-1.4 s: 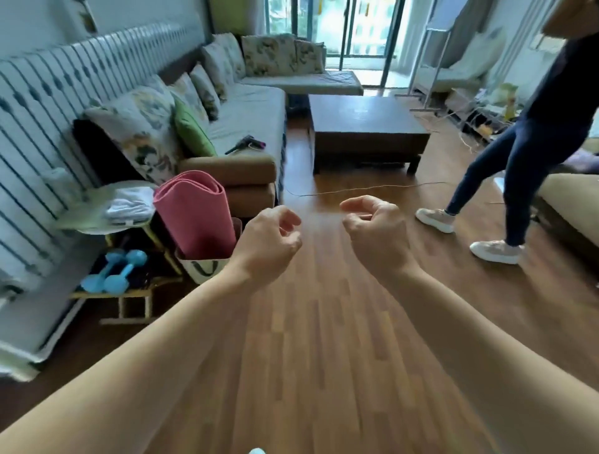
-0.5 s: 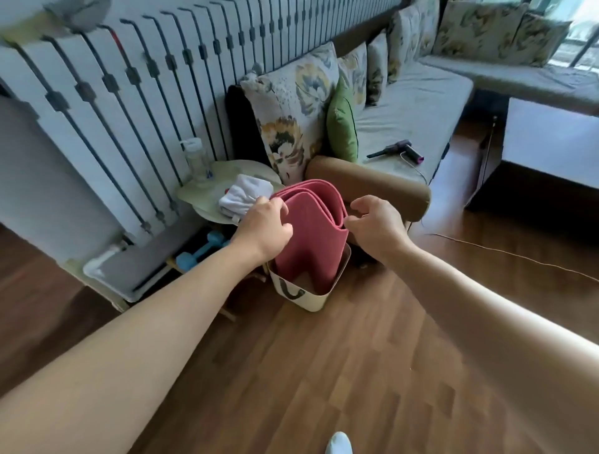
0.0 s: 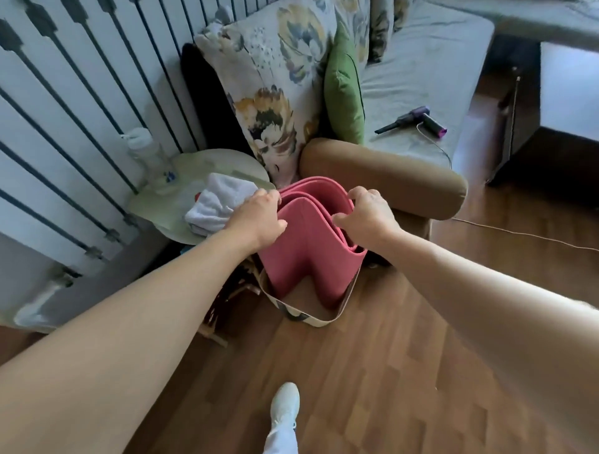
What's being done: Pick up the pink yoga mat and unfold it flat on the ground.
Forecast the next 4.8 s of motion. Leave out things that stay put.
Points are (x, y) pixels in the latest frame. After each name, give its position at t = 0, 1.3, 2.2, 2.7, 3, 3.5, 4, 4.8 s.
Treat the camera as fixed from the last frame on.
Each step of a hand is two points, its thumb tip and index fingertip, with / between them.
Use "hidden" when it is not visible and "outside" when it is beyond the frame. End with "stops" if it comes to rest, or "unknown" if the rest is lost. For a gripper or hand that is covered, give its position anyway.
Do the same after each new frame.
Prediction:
pink yoga mat: (312, 239) (313, 230) (310, 230) outside hidden hidden hidden hidden
left hand: (285, 217)/(277, 201) (292, 203)/(290, 199) (257, 147)/(242, 131) outside unknown
right hand: (334, 212)/(347, 195) (339, 212)/(333, 210) (348, 123)/(345, 129) outside unknown

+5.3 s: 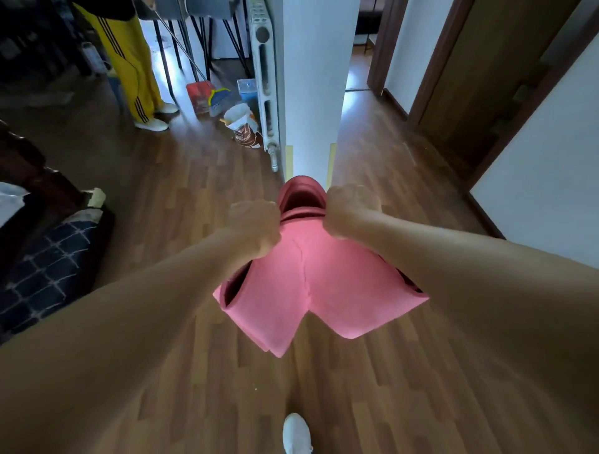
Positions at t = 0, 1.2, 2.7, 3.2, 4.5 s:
pink yoga mat: (307, 267) (341, 272) (338, 299) (336, 316) (323, 322)
left hand: (274, 224)/(269, 217) (322, 269)/(320, 254) (324, 303)/(319, 303) (331, 320)/(331, 316) (309, 339)/(308, 337)
right hand: (336, 214)/(332, 204) (366, 256)/(357, 255) (344, 284)/(339, 282) (349, 314)/(346, 315) (328, 339)/(325, 333)

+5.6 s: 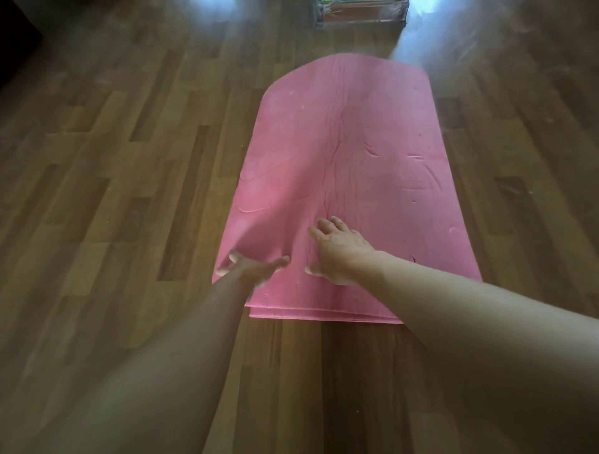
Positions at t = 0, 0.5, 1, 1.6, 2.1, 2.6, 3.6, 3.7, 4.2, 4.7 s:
pink yoga mat: (342, 192) (344, 189) (393, 185) (480, 202) (521, 198) (578, 179) outside outside (546, 162) (515, 173)
left hand: (289, 259)/(227, 254) (238, 255)/(234, 254) (290, 188)/(288, 186) (525, 108)/(485, 77) (509, 109)/(552, 116) outside (592, 172)/outside (581, 181)/(587, 160) (502, 201)/(523, 173) (451, 253)/(463, 203)
right hand: (306, 264)/(308, 221) (292, 260)/(301, 219) (303, 238)/(308, 178) (474, 148)/(473, 108) (537, 134)/(526, 78) outside outside outside (511, 229)/(519, 207) (478, 255)/(493, 240)

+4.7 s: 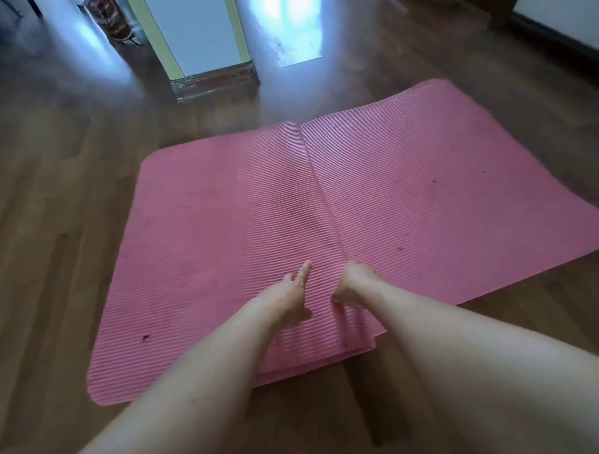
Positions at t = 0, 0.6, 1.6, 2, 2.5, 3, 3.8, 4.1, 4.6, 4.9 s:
pink yoga mat: (332, 225) (359, 216) (387, 200) (388, 203) (329, 201) (249, 216) (195, 229) (199, 233) (231, 239) (284, 236)
left hand: (311, 312)/(311, 256) (351, 294)/(351, 244) (359, 253)/(384, 216) (310, 199)/(320, 181) (204, 201)/(224, 166) (17, 273)/(42, 213) outside (28, 336)/(59, 269) (126, 314)/(130, 276) (151, 325)/(151, 284)
right hand: (338, 304)/(355, 280) (378, 263)/(392, 242) (396, 196)/(394, 192) (345, 240)/(375, 161) (288, 211)/(255, 148) (104, 275)/(73, 218) (56, 314)/(80, 265) (76, 310)/(97, 263) (143, 304)/(159, 266) (167, 310)/(181, 274)

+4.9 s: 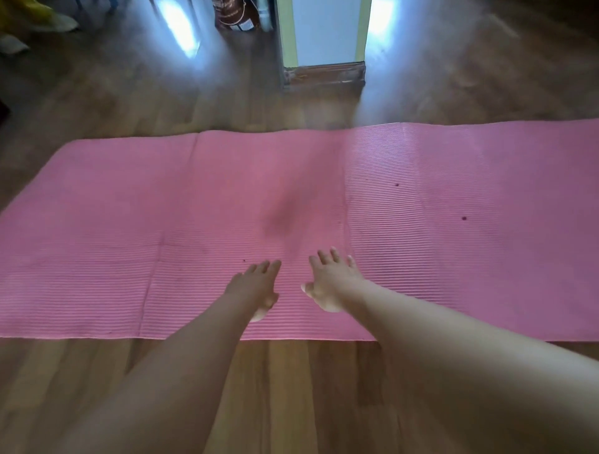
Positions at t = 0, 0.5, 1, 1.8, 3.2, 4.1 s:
left hand: (277, 291)/(278, 253) (285, 317)/(285, 270) (334, 326)/(329, 275) (352, 306)/(350, 265) (394, 106)/(377, 96) unknown
right hand: (304, 280)/(312, 249) (342, 301)/(344, 270) (385, 296)/(385, 269) (393, 285)/(395, 261) (471, 90)/(457, 96) unknown

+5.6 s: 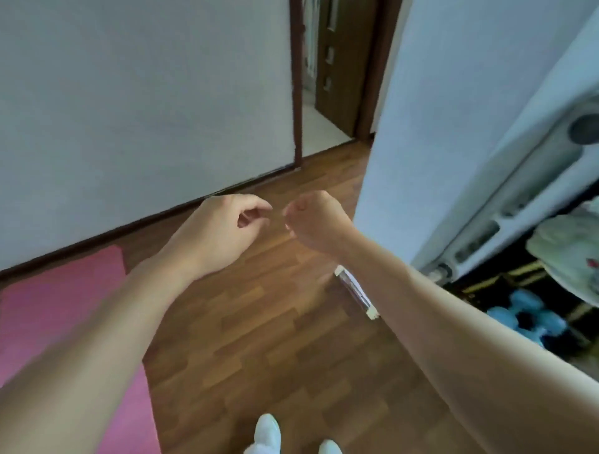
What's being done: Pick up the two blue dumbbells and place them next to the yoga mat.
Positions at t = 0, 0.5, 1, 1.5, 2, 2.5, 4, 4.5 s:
blue dumbbell: (513, 310) (513, 310) (513, 310) (513, 310) (512, 314) (516, 316) outside hidden
blue dumbbell: (540, 331) (540, 331) (540, 331) (540, 331) (535, 337) (544, 345) outside hidden
left hand: (269, 219)/(276, 209) (577, 317)/(582, 313) outside (554, 311)/(554, 312) (520, 314)/(523, 305) (525, 317)/(530, 307) unknown
right hand: (292, 212)/(286, 216) outside/(576, 320) outside (578, 328)/(578, 329) (536, 328)/(543, 335) (545, 334)/(549, 339) unknown

